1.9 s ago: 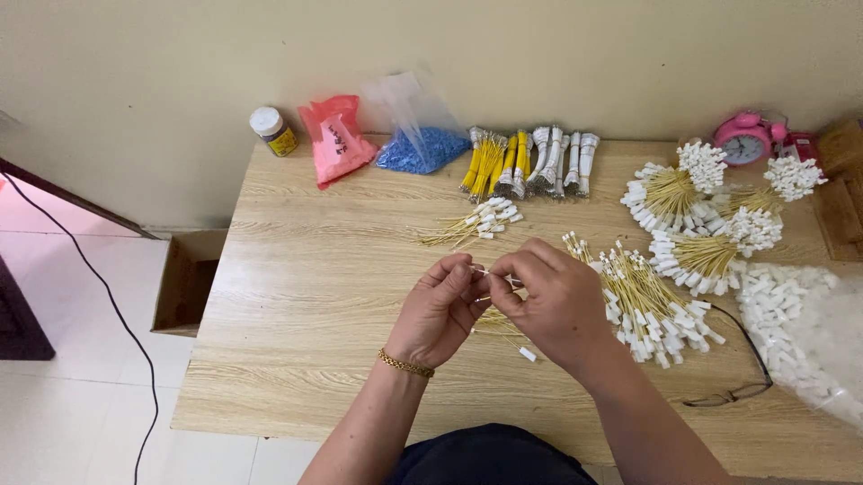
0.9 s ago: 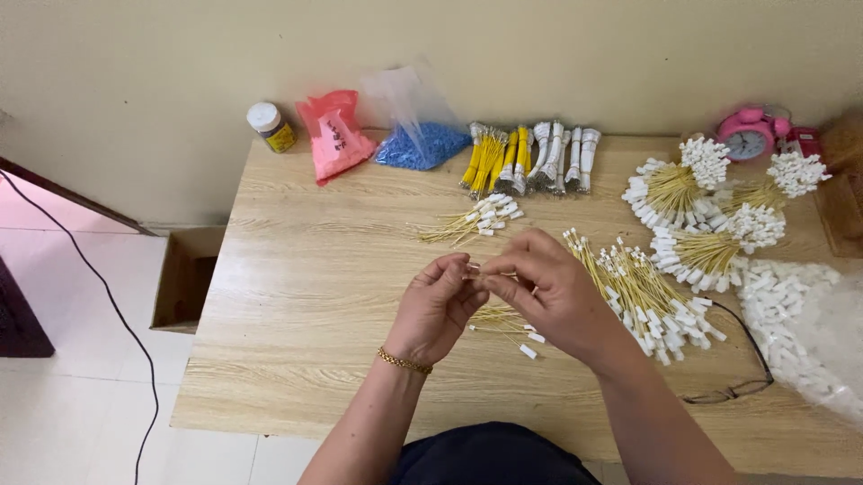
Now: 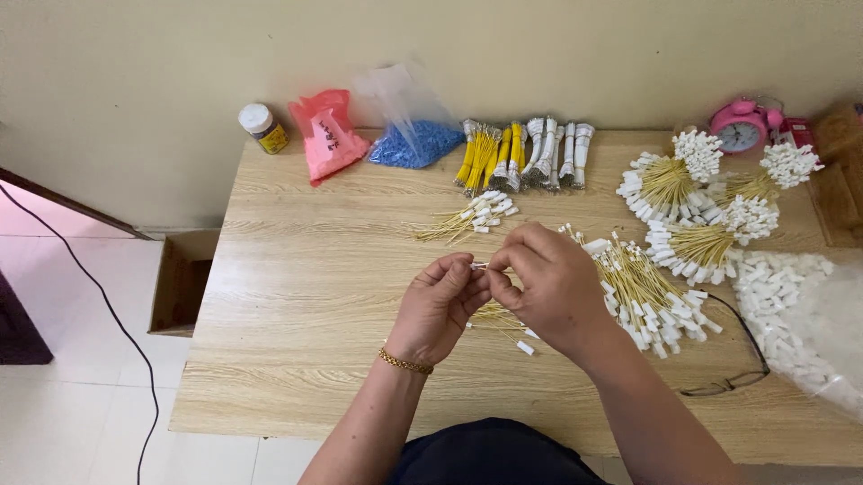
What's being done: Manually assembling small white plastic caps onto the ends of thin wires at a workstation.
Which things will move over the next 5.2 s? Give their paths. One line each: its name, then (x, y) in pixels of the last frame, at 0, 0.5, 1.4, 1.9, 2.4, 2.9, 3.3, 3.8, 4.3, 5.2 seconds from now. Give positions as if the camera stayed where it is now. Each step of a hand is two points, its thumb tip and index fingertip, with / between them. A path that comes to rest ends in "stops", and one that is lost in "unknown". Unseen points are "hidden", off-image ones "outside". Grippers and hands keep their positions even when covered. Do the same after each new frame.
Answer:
yellow wire with white connector: hidden hidden hidden (486, 228) (501, 257) (495, 274) (470, 289) (481, 278) (479, 280) (503, 273)
left hand: (459, 265)/(469, 258) (464, 270)/(471, 267) (450, 306)/(450, 304) (447, 289)/(448, 278) (494, 260)/(500, 248) (433, 281)/(436, 284) (453, 284)/(456, 288) (413, 323)/(411, 314) (422, 318)/(418, 315) (458, 273)/(463, 269)
right hand: (501, 263)/(501, 272) (487, 266)/(491, 274) (502, 214)/(494, 199) (508, 232)/(506, 222) (512, 259)/(508, 264) (543, 271)/(548, 271) (465, 289)/(461, 288) (472, 279)/(475, 284) (473, 283)/(472, 283) (492, 272)/(492, 273)

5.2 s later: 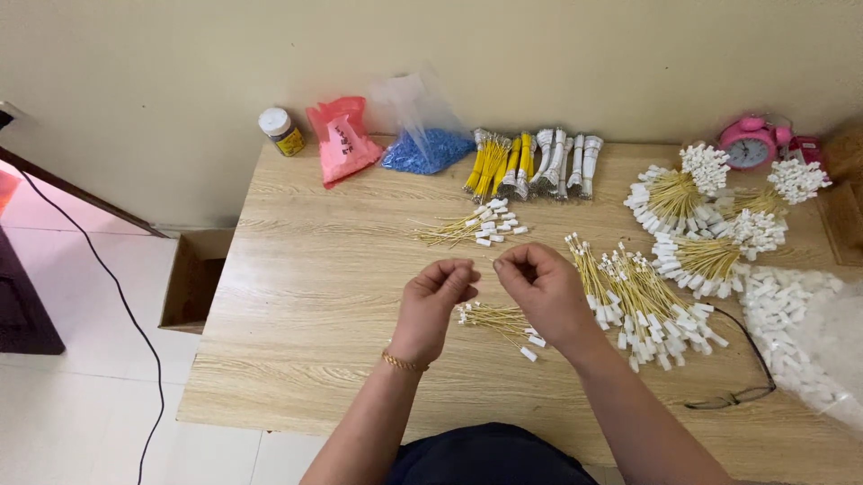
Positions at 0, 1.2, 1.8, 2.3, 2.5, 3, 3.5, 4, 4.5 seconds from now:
yellow wire with white connector: (510, 267) (505, 282) (503, 280) (503, 277) (504, 276) (503, 278) (491, 291) hidden hidden
left hand: (466, 268)/(471, 265) (466, 271)/(474, 265) (471, 273)/(477, 268) (459, 268)/(468, 263) (459, 269)/(469, 262) (466, 272)/(473, 266) (472, 289)/(476, 285) (456, 309)/(458, 302) (452, 305)/(455, 298)
right hand: (499, 266)/(499, 267) (496, 275)/(496, 282) (484, 277)/(487, 279) (483, 274)/(486, 276) (489, 270)/(489, 276) (495, 270)/(494, 279) (484, 289)/(489, 289) (518, 238)/(520, 227) (478, 246)/(480, 239)

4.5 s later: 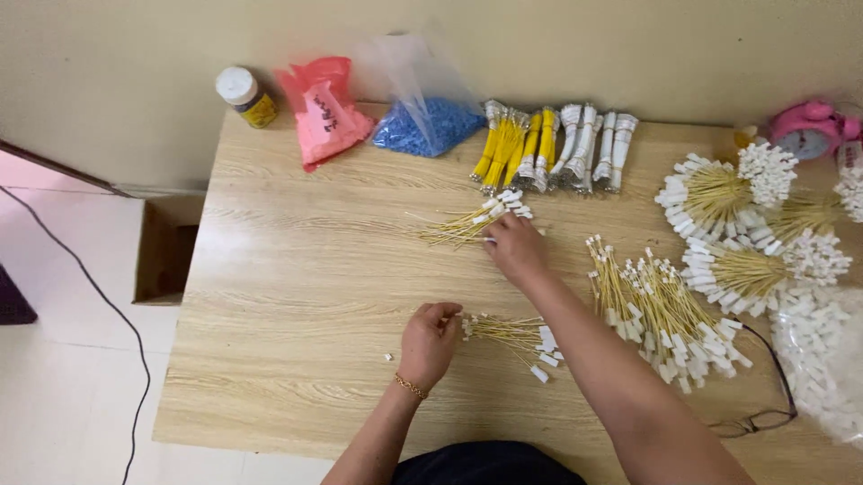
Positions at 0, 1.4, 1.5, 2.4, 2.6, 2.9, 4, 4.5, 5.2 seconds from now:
yellow wire with white connector: (477, 238) (487, 340) (496, 336) (527, 337) (527, 340) (521, 341) (561, 364) (555, 368) (551, 366)
small white plastic cap: (388, 357) (388, 357) (388, 357) hidden hidden hidden (517, 356) (523, 366) (511, 360)
left hand: (457, 319)/(460, 310) (424, 328)/(419, 303) (396, 341)/(392, 323) (383, 336)/(383, 336) (374, 331)/(376, 320) (392, 334)/(380, 329) (498, 330)/(509, 305) (505, 336)/(513, 320) (489, 330)/(500, 317)
right hand: (487, 245)/(488, 237) (484, 347)/(484, 340) (497, 342)/(493, 338) (518, 337)/(514, 329) (524, 344)/(521, 334) (514, 345)/(513, 337) (566, 374)/(558, 399) (555, 380)/(552, 402) (536, 394)/(537, 400)

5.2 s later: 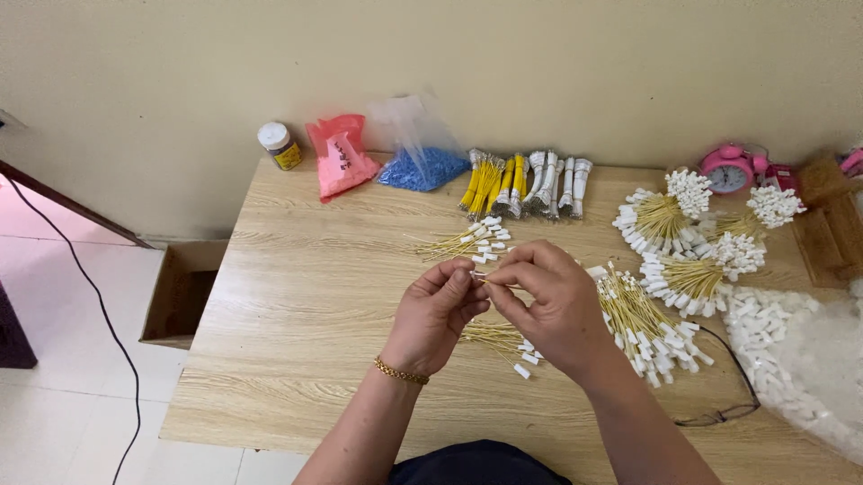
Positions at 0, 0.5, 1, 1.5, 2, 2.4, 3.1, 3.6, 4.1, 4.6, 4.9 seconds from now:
red plastic bag of caps: (341, 156) (341, 156) (341, 156) (341, 156) (341, 156) (341, 156) (341, 156) (348, 151) (413, 151) (477, 298) (470, 309)
bunch of capped yellow wires: (499, 337) (499, 337) (499, 337) (499, 337) (490, 327) (534, 312) hidden hidden hidden hidden hidden
yellow wire with white connector: (504, 283) (499, 276) (496, 274) (489, 298) hidden hidden hidden hidden hidden hidden hidden
left hand: (462, 273)/(471, 267) (467, 276)/(475, 270) (472, 279)/(476, 272) (464, 297)/(470, 292) (443, 324)/(442, 319) (419, 308)/(421, 301) (322, 145)/(315, 116) (341, 136)/(335, 136) (403, 153)/(401, 155) (435, 292)/(429, 292) (414, 309)/(414, 314)
right hand: (488, 283)/(488, 284) (498, 280)/(502, 290) (491, 277)/(493, 290) (476, 291)/(483, 297) (489, 347)/(495, 329) (528, 321)/(534, 329) (540, 315)/(546, 295) (502, 300)/(506, 285) (459, 250)/(456, 240) (486, 302)/(487, 283) (476, 311)/(487, 296)

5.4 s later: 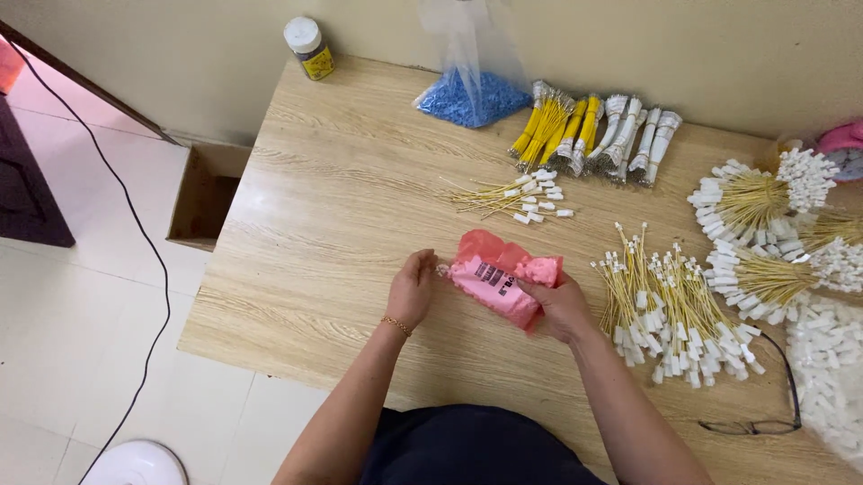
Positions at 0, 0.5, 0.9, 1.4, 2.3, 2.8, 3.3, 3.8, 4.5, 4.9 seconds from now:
red plastic bag of caps: (502, 279) (507, 277) (520, 273) (527, 265) (400, 93) (406, 74) stops
yellow wire with white connector: (535, 212) (535, 212) (535, 212) (535, 212) (535, 212) (535, 211) (582, 215) (575, 258) (536, 260) (539, 243)
left hand: (427, 270)/(433, 252) (426, 273)/(432, 254) (422, 260)/(422, 246) (468, 285)/(444, 225) (382, 60)/(385, 57) (422, 74)/(405, 33) (578, 221)/(581, 173) (501, 253)/(503, 256) (468, 245)/(460, 234) (459, 239)/(454, 241)
right hand: (511, 286)/(526, 270) (518, 284)/(534, 266) (536, 280)/(549, 265) (546, 260)/(541, 247) (565, 229)/(566, 217) (557, 220)/(563, 208) (588, 218)/(588, 202) (652, 279)/(649, 254) (524, 258)/(524, 256) (531, 245)/(530, 244)

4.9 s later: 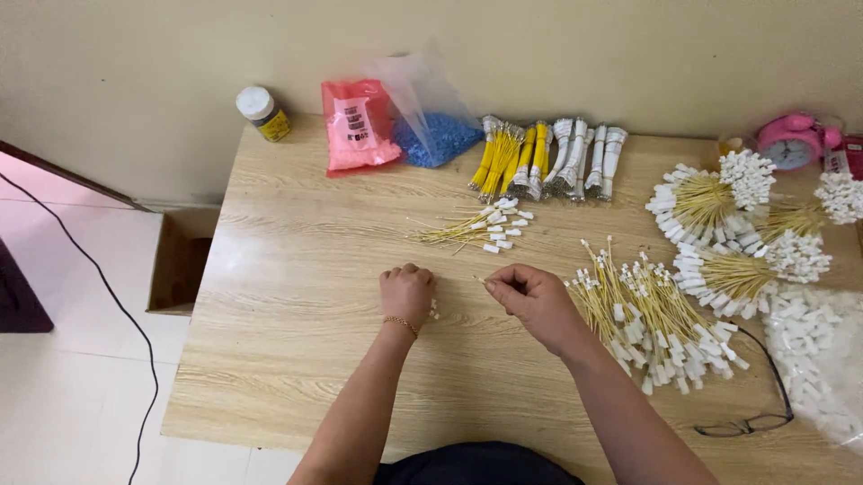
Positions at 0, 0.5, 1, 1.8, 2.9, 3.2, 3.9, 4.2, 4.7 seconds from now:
yellow wire with white connector: (499, 283) (502, 294) (517, 315) (522, 334) (505, 334) (507, 332) (505, 323) (479, 327) (492, 360)
left hand: (431, 279)/(426, 282) (476, 299)/(474, 285) (470, 312)/(477, 297) (474, 322)/(476, 305) (461, 315)/(465, 302) (467, 318)/(470, 303) (475, 316)/(476, 305) (464, 344)/(465, 338) (444, 334)/(446, 326)
right hand: (491, 287)/(490, 286) (491, 304)/(489, 299) (512, 318)/(507, 320) (506, 338)/(509, 347) (487, 349)/(495, 354) (492, 344)/(504, 356) (490, 328)/(499, 338) (487, 326)/(495, 326) (483, 258)/(490, 253)

